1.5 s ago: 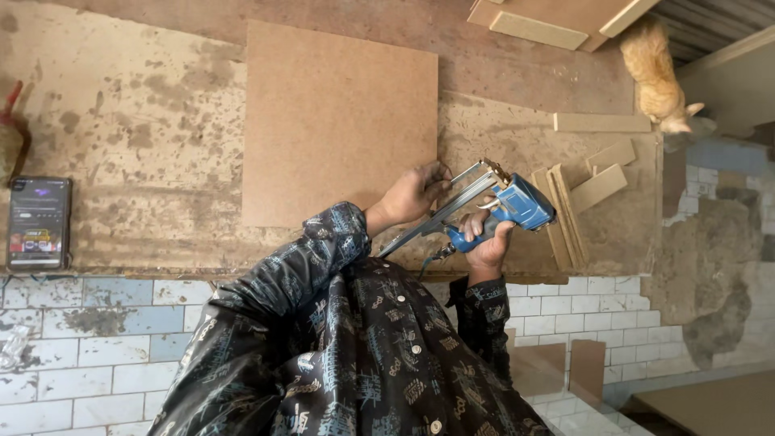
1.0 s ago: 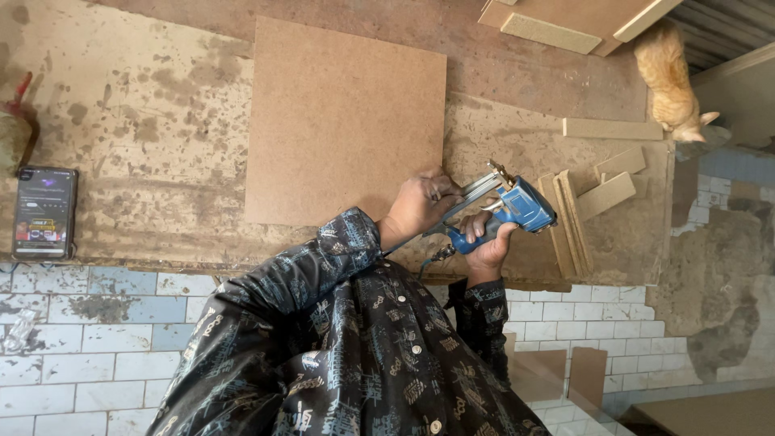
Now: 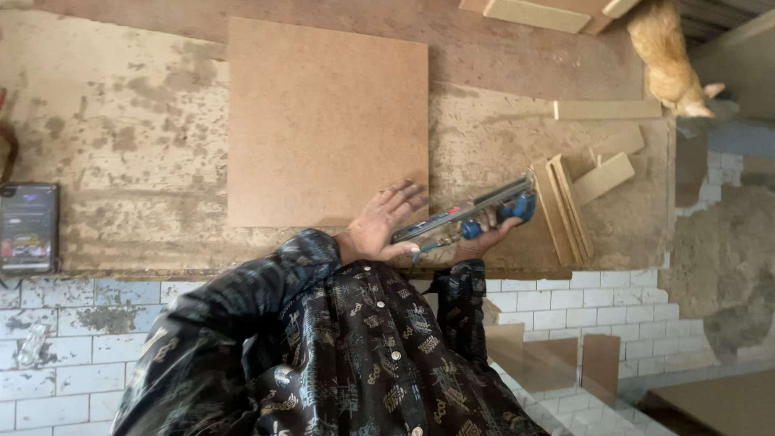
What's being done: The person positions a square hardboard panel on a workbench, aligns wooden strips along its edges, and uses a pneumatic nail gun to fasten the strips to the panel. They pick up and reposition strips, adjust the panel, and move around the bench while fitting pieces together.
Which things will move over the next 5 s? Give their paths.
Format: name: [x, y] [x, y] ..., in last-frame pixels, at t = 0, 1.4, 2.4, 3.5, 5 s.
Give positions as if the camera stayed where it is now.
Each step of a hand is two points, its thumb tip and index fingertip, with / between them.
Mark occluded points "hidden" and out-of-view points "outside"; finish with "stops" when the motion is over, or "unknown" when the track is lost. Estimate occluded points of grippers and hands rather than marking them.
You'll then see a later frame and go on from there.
blue pneumatic nail gun: [494, 211] [364, 215] [491, 198] [496, 202] [496, 202]
square hardboard panel: [328, 126] [328, 126] [337, 135] [356, 110] [364, 125]
pale wooden strip: hidden hidden hidden [594, 186] [360, 225]
left hand: [419, 248]/[426, 194] [315, 243]/[310, 219] [250, 164]/[248, 188] [356, 224]/[348, 217] [289, 195]/[269, 179]
right hand: [534, 215]/[506, 209] [354, 229]/[374, 225] [445, 208]/[467, 215] [576, 212]/[574, 214] [425, 202]/[450, 176]

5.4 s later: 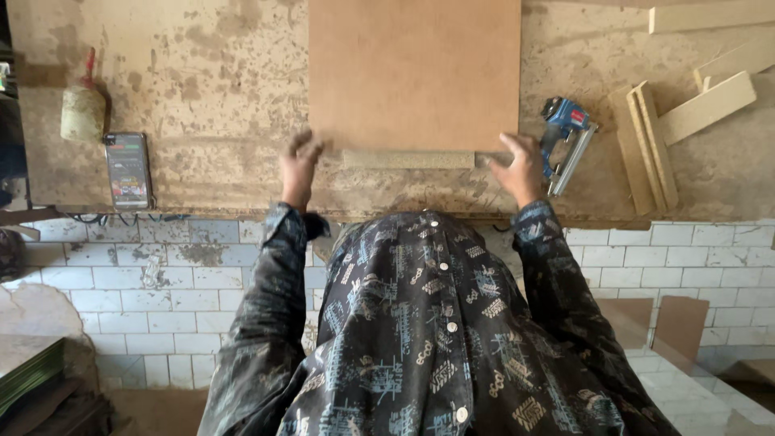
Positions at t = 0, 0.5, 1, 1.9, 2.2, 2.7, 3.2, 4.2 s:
blue pneumatic nail gun: [563, 133] [563, 133] [563, 133] [489, 155] [420, 155] [454, 156] [552, 128] [572, 134]
square hardboard panel: [414, 63] [416, 71] [414, 68] [414, 63] [414, 63] [414, 63] [414, 57] [378, 54]
left hand: [323, 136]/[313, 122] [348, 170]/[325, 147] [348, 167]/[324, 153] [353, 169]/[317, 143] [352, 165]/[317, 139] [354, 168]/[318, 142] [326, 114]/[307, 104] [421, 157]/[425, 157]
right hand: [477, 152]/[496, 121] [468, 167]/[491, 138] [471, 165]/[491, 141] [481, 178]/[479, 167] [421, 180]/[428, 163] [453, 180]/[467, 167] [527, 152]/[557, 126] [649, 164]/[680, 153]

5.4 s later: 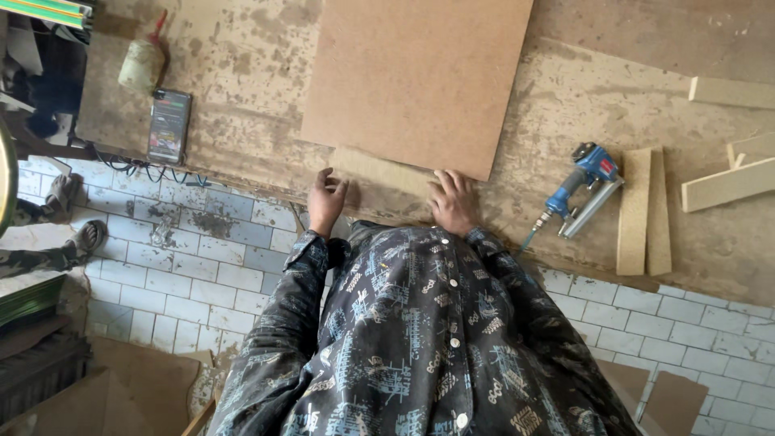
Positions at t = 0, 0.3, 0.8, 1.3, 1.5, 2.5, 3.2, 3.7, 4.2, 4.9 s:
blue pneumatic nail gun: [586, 180] [586, 180] [586, 180] [586, 180] [586, 180] [584, 176] [410, 165] [436, 173] [517, 169] [566, 184]
square hardboard panel: [415, 70] [415, 70] [410, 75] [408, 90] [407, 91] [407, 84] [407, 84] [407, 84] [407, 84] [438, 57]
left hand: [349, 177]/[334, 163] [330, 171]/[307, 148] [319, 141]/[308, 125] [328, 178]/[294, 142] [330, 173]/[297, 148] [375, 191]/[365, 153] [379, 187]/[372, 159] [380, 188]/[374, 160] [353, 171]/[338, 144] [317, 99]/[321, 105]
right hand: [424, 190]/[426, 176] [436, 197]/[438, 176] [466, 175]/[487, 151] [443, 198]/[472, 174] [446, 199]/[471, 177] [545, 188]/[593, 171] [403, 184]/[416, 178] [428, 191]/[439, 181] [501, 179]/[526, 170] [452, 153]/[445, 155]

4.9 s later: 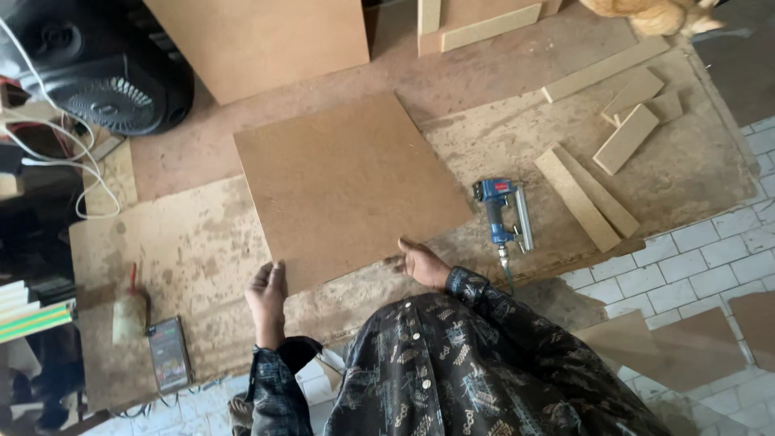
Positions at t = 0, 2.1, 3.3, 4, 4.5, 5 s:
square hardboard panel: [348, 188] outside hidden hidden hidden hidden
square hardboard panel: [269, 36] outside [344, 200] [344, 200] [347, 206] [341, 218]
pale wooden strip: [576, 201] hidden [564, 189] [376, 296] [382, 298] [382, 298]
left hand: [279, 263]/[284, 264] [325, 243]/[308, 234] [344, 285]/[348, 278] [323, 318]/[317, 309] [331, 311]/[316, 302] [321, 290]/[297, 287]
right hand: [399, 240]/[395, 245] outside [572, 219]/[584, 216] [418, 283]/[416, 279] [411, 257]/[414, 239] [424, 246]/[430, 218]

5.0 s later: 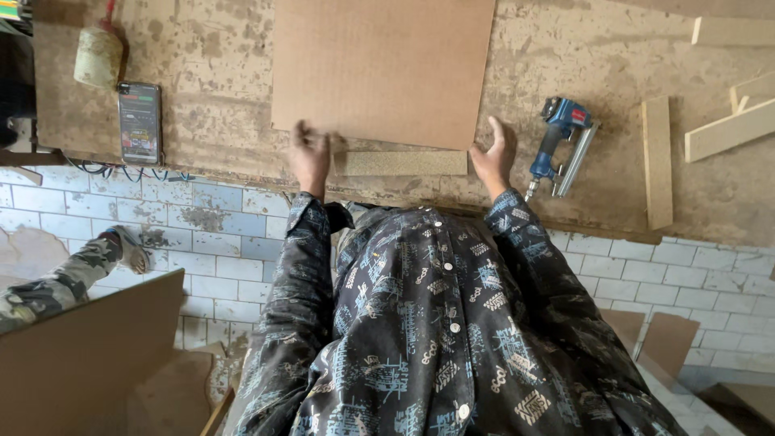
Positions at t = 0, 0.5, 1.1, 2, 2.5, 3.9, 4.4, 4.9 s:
blue pneumatic nail gun: [562, 136] [562, 136] [562, 136] [562, 136] [562, 136] [443, 169] [500, 152] [581, 155]
square hardboard panel: [381, 55] [388, 54] [402, 78] [398, 75] [399, 68] [402, 65] [402, 65] [392, 44]
left hand: [328, 128]/[301, 111] [300, 104]/[282, 93] [341, 182]/[295, 147] [334, 173]/[291, 144] [338, 167]/[290, 142] [390, 195]/[386, 165] [349, 163]/[326, 142] [309, 88]/[307, 121]
right hand: [463, 133]/[489, 103] [470, 125]/[486, 106] [461, 178]/[488, 147] [459, 174]/[478, 153] [464, 164]/[488, 143] [441, 190]/[451, 178] [490, 169]/[505, 154] [622, 166]/[652, 161]

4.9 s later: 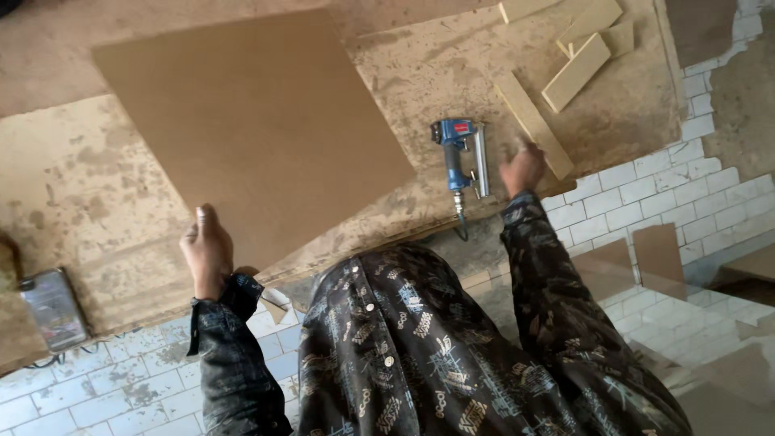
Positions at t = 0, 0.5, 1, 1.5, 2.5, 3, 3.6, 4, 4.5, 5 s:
blue pneumatic nail gun: [458, 148] [458, 148] [458, 148] [458, 148] [458, 148] [458, 148] [458, 148] [458, 148] [435, 171] [340, 209]
square hardboard panel: [257, 136] [252, 116] [264, 124] [264, 124] [287, 152] [288, 154] [287, 148] [286, 140] stops
pale wooden strip: [533, 124] [540, 105] [519, 100] [387, 151] [317, 236] hidden hidden hidden hidden hidden
left hand: [202, 203]/[215, 230] [330, 200]/[341, 207] [320, 206]/[328, 208] [227, 241]/[235, 237] [241, 244]/[212, 229] [253, 248]/[208, 237] [258, 246]/[208, 233] [256, 244]/[203, 231] [315, 242]/[299, 220] [315, 241]/[300, 219]
right hand: [499, 138]/[518, 124] [547, 125]/[555, 113] [492, 124]/[510, 117] [433, 163]/[428, 156] [380, 219]/[383, 186] [372, 215]/[381, 191] [375, 212]/[385, 184] [410, 177]/[433, 155] [420, 182]/[434, 168] [348, 226]/[354, 212]

